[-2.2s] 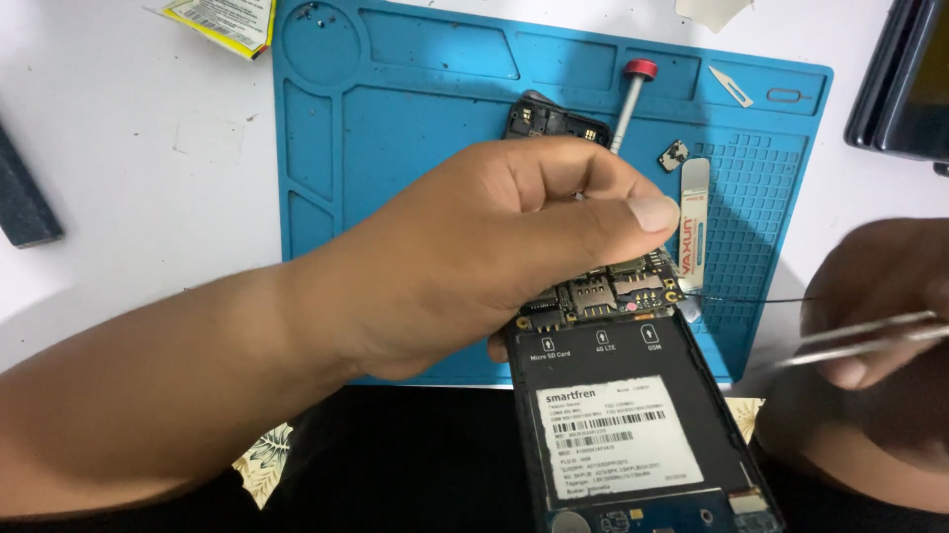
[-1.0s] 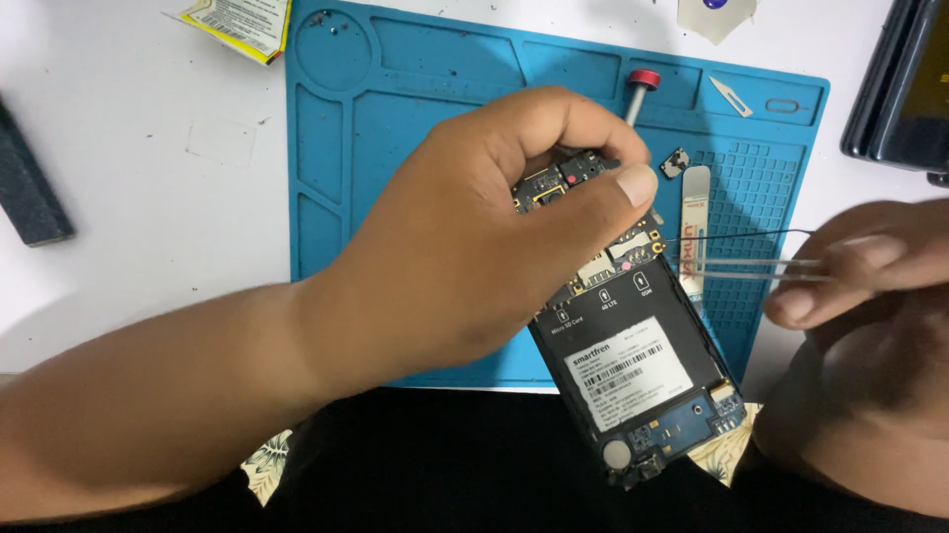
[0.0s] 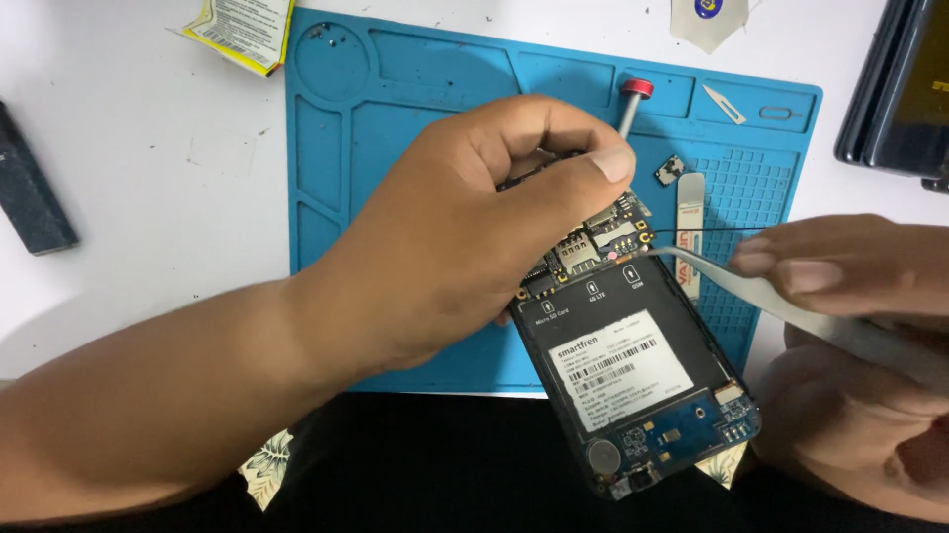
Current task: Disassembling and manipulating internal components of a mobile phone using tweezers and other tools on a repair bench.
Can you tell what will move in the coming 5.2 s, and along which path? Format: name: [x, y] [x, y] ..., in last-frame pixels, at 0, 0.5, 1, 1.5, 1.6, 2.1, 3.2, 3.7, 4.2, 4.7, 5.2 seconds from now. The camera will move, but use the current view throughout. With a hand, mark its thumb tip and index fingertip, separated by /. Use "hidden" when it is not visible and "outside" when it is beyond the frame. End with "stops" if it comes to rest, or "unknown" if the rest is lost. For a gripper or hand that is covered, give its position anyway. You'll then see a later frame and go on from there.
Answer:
opened smartphone with exposed circuit board: [605, 318] [603, 315] [590, 335] [604, 345] [607, 343] [614, 355] [608, 355] [598, 349] [600, 341] [601, 332] [614, 329]
curved metal tweezers: [801, 314] [789, 303] [800, 296] [806, 255] [795, 246] [810, 273] [799, 328] [781, 321] [780, 283] [789, 285] [817, 193]
left hand: [620, 167]/[639, 171] [610, 153]/[627, 168] [615, 163]/[628, 190] [633, 177]/[649, 195] [640, 182]/[650, 197] [656, 213]/[656, 206] [661, 265]/[660, 221] [644, 262]/[645, 222] [645, 249]/[643, 210] [642, 235]/[640, 200] [659, 249]/[659, 176]
right hand: [861, 305]/[793, 279] [892, 325]/[799, 275] [867, 278]/[725, 278] [893, 256]/[828, 215] [896, 247]/[888, 187] [893, 285]/[793, 240] [823, 267]/[736, 261] [826, 325]/[741, 299] [878, 277]/[748, 262] [823, 324]/[779, 257] [776, 230]/[756, 231]

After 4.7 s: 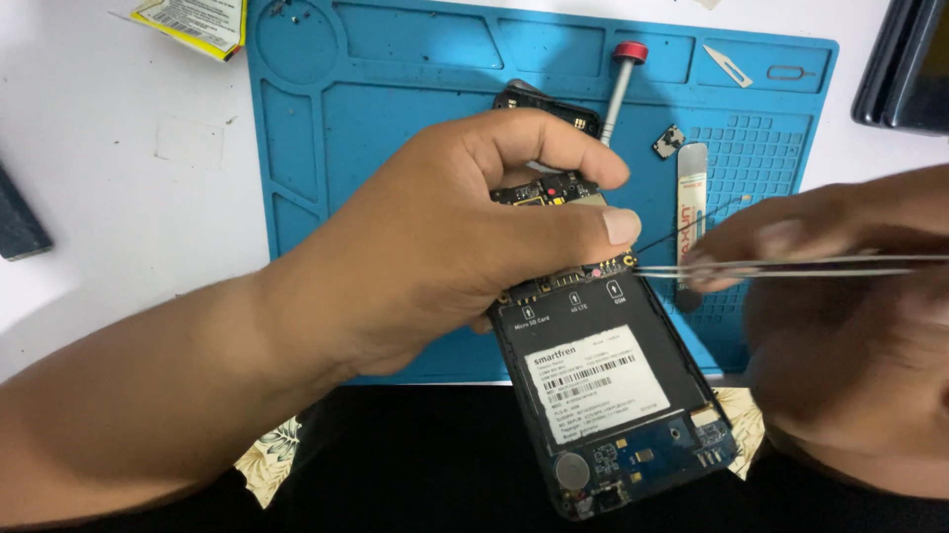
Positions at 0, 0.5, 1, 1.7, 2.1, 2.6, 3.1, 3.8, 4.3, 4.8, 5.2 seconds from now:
opened smartphone with exposed circuit board: [586, 326] [595, 325] [601, 311] [612, 271] [653, 282] [668, 297] [662, 278] [706, 312] [770, 333] [669, 265] [615, 263]
curved metal tweezers: [793, 268] [823, 166] [697, 244] [731, 265] [793, 337] [792, 359] [782, 311] [863, 324] [890, 285] [919, 242] [768, 237]
left hand: [623, 222]/[627, 180] [640, 237]/[643, 153] [636, 245]/[658, 120] [651, 290]/[695, 89] [667, 315]/[700, 266] [668, 333]/[722, 283] [676, 324]/[732, 242] [682, 362]/[714, 277] [662, 391]/[726, 281] [663, 363]/[688, 201] [620, 266]/[624, 219]
right hand: [830, 310]/[783, 237] [775, 209]/[754, 211] [636, 276]/[639, 296] [659, 285]/[682, 298] [678, 313]/[708, 287] [677, 326]/[700, 282] [687, 311]/[701, 270] [753, 353]/[739, 259] [834, 321]/[830, 303] [777, 255]/[804, 221] [669, 263]/[722, 291]

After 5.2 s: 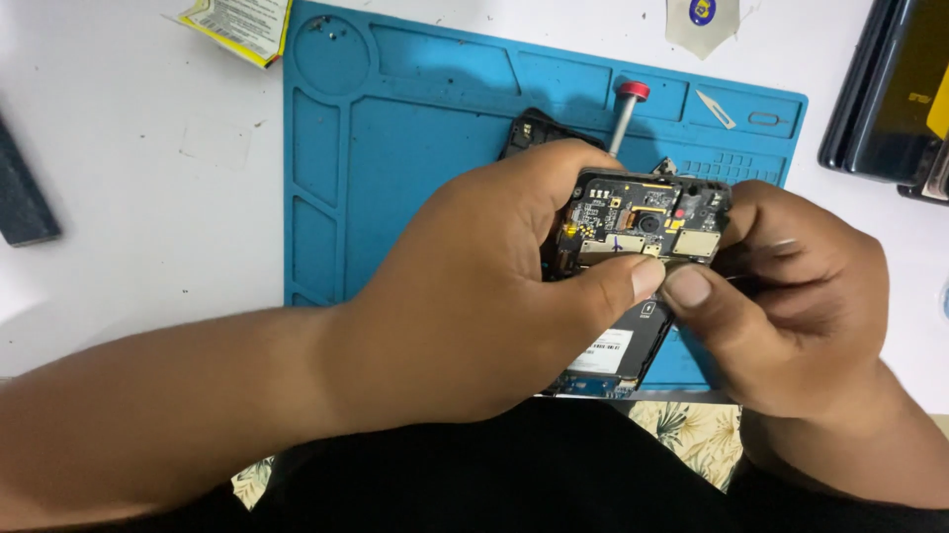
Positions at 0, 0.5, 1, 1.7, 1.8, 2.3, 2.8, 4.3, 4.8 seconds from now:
opened smartphone with exposed circuit board: [630, 266] [602, 300] [602, 303] [604, 301] [598, 308] [634, 267] [701, 264] [662, 244] [653, 235]
curved metal tweezers: [764, 249] [696, 228] [683, 271] [684, 275] [681, 286] [742, 239] [829, 269] [779, 225] [898, 181]
left hand: [644, 264]/[642, 226] [629, 234]/[598, 239] [624, 230]/[627, 187] [630, 248]/[643, 206] [630, 256]/[623, 180] [650, 291]/[645, 79] [650, 256]/[690, 160] [657, 215]/[638, 158] [641, 195]/[605, 148]
right hand: [676, 269]/[721, 297] [670, 268]/[682, 296] [672, 238]/[689, 316] [671, 235]/[678, 306] [658, 255]/[669, 310] [696, 268]/[706, 281] [752, 284]/[675, 233] [766, 252]/[725, 252] [785, 202]/[821, 139]

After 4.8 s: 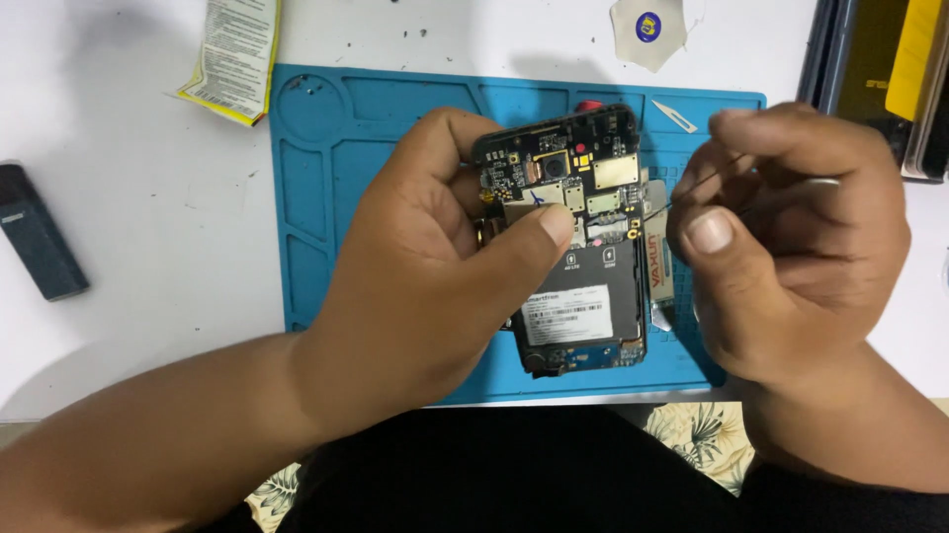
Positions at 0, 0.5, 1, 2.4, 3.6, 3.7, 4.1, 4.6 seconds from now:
curved metal tweezers: [793, 181] [766, 257] [743, 303] [729, 258] [711, 234] [706, 230] [707, 216] [685, 204]
left hand: [556, 216]/[528, 177] [552, 199]/[539, 149] [555, 201]/[534, 149] [573, 251]/[556, 170] [604, 287]/[575, 188] [599, 289]/[575, 193] [598, 287]/[587, 191] [577, 278]/[570, 151]
right hand: [701, 207]/[726, 148] [679, 243]/[684, 227] [645, 277]/[659, 248] [653, 257]/[674, 280] [670, 253]/[640, 274] [668, 253]/[642, 270] [685, 256]/[668, 228] [660, 243]/[646, 218]

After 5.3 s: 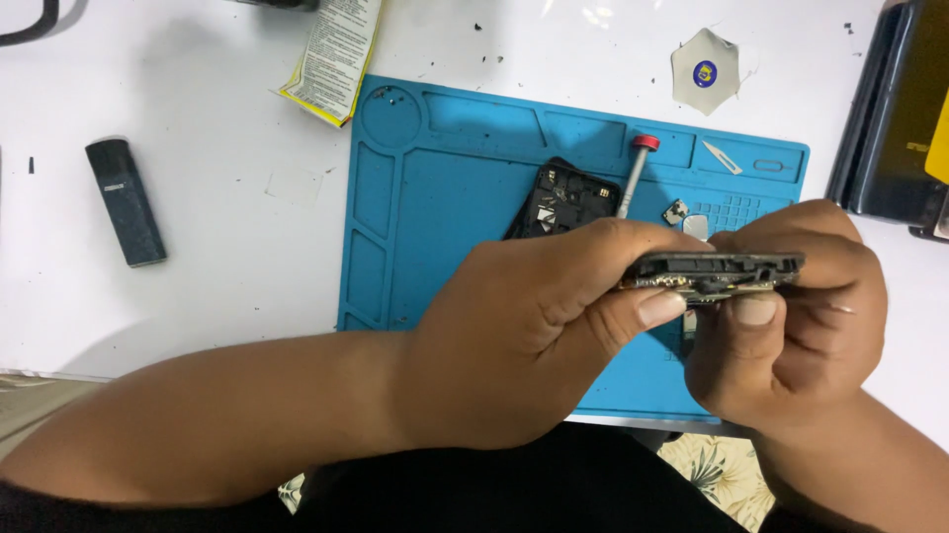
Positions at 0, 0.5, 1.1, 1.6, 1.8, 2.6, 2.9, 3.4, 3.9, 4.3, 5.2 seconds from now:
opened smartphone with exposed circuit board: [712, 277] [703, 271] [672, 263] [668, 264] [667, 264] [693, 249] [698, 254] [712, 240] [716, 258] [689, 251] [662, 259]
curved metal tweezers: [823, 308] [816, 279] [759, 228] [769, 208] [765, 205] [743, 186] [748, 185] [782, 189] [807, 207] [810, 223] [776, 273]
left hand: [650, 301]/[689, 244] [644, 297]/[678, 224] [644, 267]/[669, 206] [619, 244]/[680, 192] [623, 250]/[679, 217] [640, 327]/[681, 200] [645, 339]/[687, 206] [635, 323]/[673, 210] [648, 338]/[683, 203] [615, 244]/[684, 185] [628, 233]/[642, 166]
right hand: [757, 291]/[743, 267] [756, 272]/[744, 262] [716, 246]/[711, 236] [725, 236]/[720, 232] [728, 234]/[711, 218] [714, 249]/[687, 240] [716, 261]/[690, 230] [728, 247]/[722, 233] [754, 250]/[736, 222] [780, 251]/[774, 189] [675, 281]/[743, 174]

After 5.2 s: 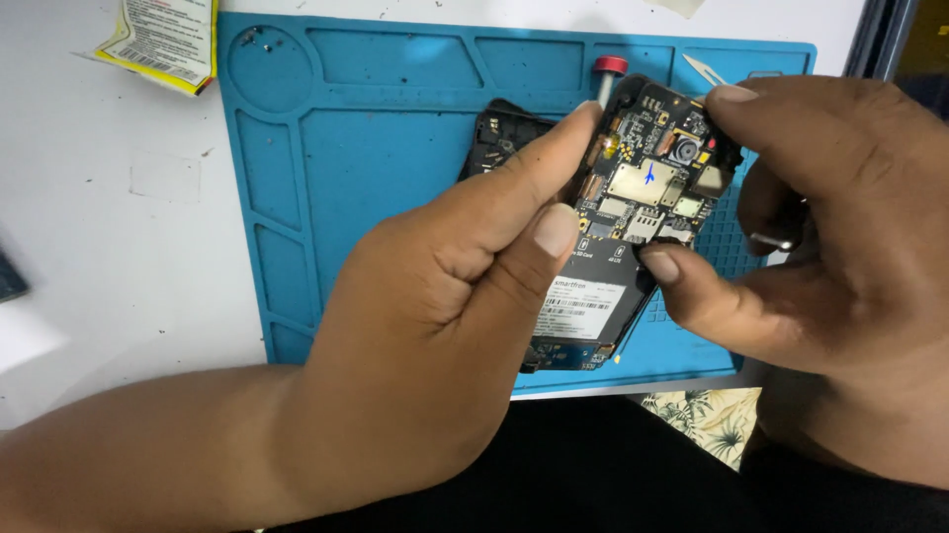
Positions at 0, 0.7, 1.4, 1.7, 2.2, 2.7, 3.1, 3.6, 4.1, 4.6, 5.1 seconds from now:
opened smartphone with exposed circuit board: [623, 237] [646, 237] [663, 222] [672, 243] [703, 265] [753, 296] [707, 283] [668, 294] [620, 278] [626, 281] [625, 287]
curved metal tweezers: [774, 237] [802, 256] [810, 290] [834, 313] [866, 304] [919, 284] [901, 280] [912, 232] [859, 264] [811, 291] [842, 281]
left hand: [560, 225]/[583, 111] [561, 268]/[590, 130] [577, 283]/[614, 159] [572, 289]/[622, 187] [599, 324]/[645, 218] [629, 356]/[692, 261] [615, 326]/[626, 323] [614, 307]/[602, 324] [615, 235]/[615, 217] [618, 235]/[627, 205] [630, 249]/[633, 214]
right hand: [645, 253]/[729, 102] [667, 282]/[754, 119] [658, 280]/[768, 128] [670, 294]/[793, 138] [728, 347]/[817, 180] [779, 297]/[786, 226] [748, 271]/[746, 202] [713, 226]/[718, 184] [779, 242]/[694, 120] [690, 304]/[726, 135] [734, 279]/[735, 149]

